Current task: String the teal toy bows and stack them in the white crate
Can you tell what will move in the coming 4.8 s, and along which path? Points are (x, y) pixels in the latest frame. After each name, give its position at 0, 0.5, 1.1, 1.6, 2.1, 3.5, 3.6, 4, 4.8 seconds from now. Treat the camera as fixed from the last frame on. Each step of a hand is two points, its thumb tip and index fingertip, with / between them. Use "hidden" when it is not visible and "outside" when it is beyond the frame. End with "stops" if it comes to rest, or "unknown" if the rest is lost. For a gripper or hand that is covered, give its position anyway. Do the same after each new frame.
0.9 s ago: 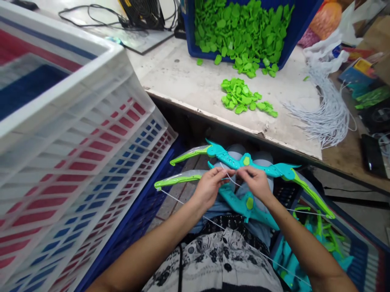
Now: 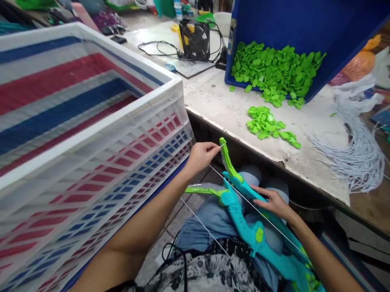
teal and green toy bow: (268, 211) (269, 212) (267, 214) (258, 206) (261, 210) (252, 211) (253, 211) (253, 212) (264, 217)
white bowstring: (256, 208) (256, 206) (254, 207) (240, 193) (230, 157) (237, 192) (238, 192) (237, 202) (248, 242)
left hand: (220, 147)/(221, 151) (220, 145)/(221, 149) (219, 151)/(219, 146) (217, 151)/(217, 146) (218, 149)/(222, 151) (214, 143)/(214, 144) (215, 146)/(216, 145) (217, 148)/(217, 152) (172, 190)/(174, 191)
right hand: (254, 200)/(248, 186) (254, 201)/(248, 186) (245, 175)/(240, 169) (218, 147)/(218, 150) (247, 120)/(243, 123) (214, 144)/(209, 145) (215, 145)/(210, 147) (219, 146)/(216, 151) (252, 192)/(251, 185)

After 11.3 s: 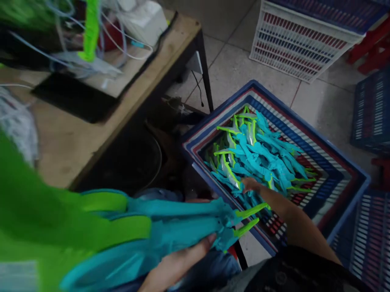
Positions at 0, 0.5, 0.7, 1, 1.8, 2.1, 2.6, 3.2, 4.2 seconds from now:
teal and green toy bow: (140, 209) outside hidden hidden outside outside outside outside outside
teal and green toy bow: (146, 247) outside outside hidden outside outside outside stops
teal and green toy bow: (250, 174) (257, 149) (251, 123) outside outside stops
right hand: (238, 171)/(239, 169) (266, 118)/(276, 103) unknown

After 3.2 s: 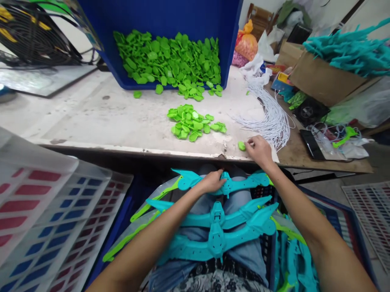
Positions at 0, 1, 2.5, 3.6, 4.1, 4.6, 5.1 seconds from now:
teal and green toy bow: (225, 184) (223, 186) (230, 183) (235, 184) (235, 183) (238, 181) (231, 186)
small green plastic cap: (242, 146) (226, 184) hidden hidden hidden hidden hidden
small green plastic cap: hidden hidden (223, 147) (234, 190) (235, 187) (233, 185) (230, 184)
left hand: (225, 180)/(225, 173) (231, 179)/(225, 179) (229, 188)/(226, 181) (232, 182)/(231, 180) (235, 185)/(228, 181) (233, 186)/(230, 179) (218, 191)/(233, 183)
right hand: (245, 143)/(245, 145) (225, 188)/(224, 185) (221, 148)/(221, 142) (232, 192)/(231, 187) (231, 188)/(234, 181) (230, 187)/(234, 177) (273, 174)/(268, 174)

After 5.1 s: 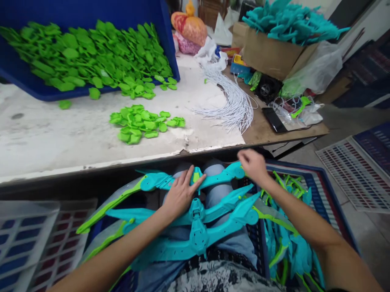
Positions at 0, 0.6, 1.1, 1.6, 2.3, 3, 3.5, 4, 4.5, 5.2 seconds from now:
teal and green toy bow: (196, 178) (201, 179) (211, 178) (211, 178) (230, 172) (225, 169) (184, 182) (168, 181) (152, 192) (138, 202)
teal and green toy bow: (196, 211) (196, 211) (187, 220) (185, 224) stops
white bowstring: hidden (252, 128) (254, 135) (259, 144) (263, 154) (251, 180) (208, 196) (184, 225) (156, 195) (157, 196)
small green plastic cap: (196, 177) (200, 176) (209, 176) (209, 176) (227, 171) (205, 174) (185, 178) hidden hidden hidden
left hand: (190, 187)/(205, 175) (209, 192)/(217, 181) (231, 219)/(235, 216) (244, 186)/(242, 177) (270, 191)/(270, 192) (225, 170)/(221, 173) (143, 183)/(140, 177) (141, 206)/(151, 202) (51, 187)/(65, 191) (44, 179)/(56, 176)
right hand: (239, 156)/(236, 157) (257, 142)/(255, 138) (262, 145)/(261, 145) (263, 161)/(262, 159) (279, 188)/(277, 189) (275, 191)/(277, 174) (250, 171)/(248, 164) (184, 182)/(169, 171) (188, 183)/(177, 176) (188, 186)/(177, 178)

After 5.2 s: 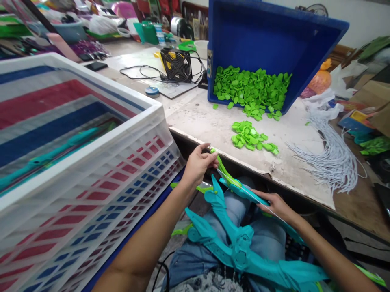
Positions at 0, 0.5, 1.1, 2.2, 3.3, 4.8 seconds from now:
teal and green toy bow: (263, 203) (266, 213) (267, 216) (269, 220) (275, 223) (279, 218)
white bowstring: (259, 203) (250, 204) (230, 143) (282, 222) (295, 226) (316, 238)
left hand: (221, 152)/(214, 150) (217, 161)/(213, 159) (214, 167)/(218, 167) (211, 157)/(210, 160) (215, 161)/(218, 161) (217, 155)/(221, 154)
right hand: (257, 205)/(249, 191) (218, 157)/(214, 154) (246, 120)/(246, 123) (213, 160)/(207, 152) (218, 159)/(214, 161) (245, 171)/(241, 173)

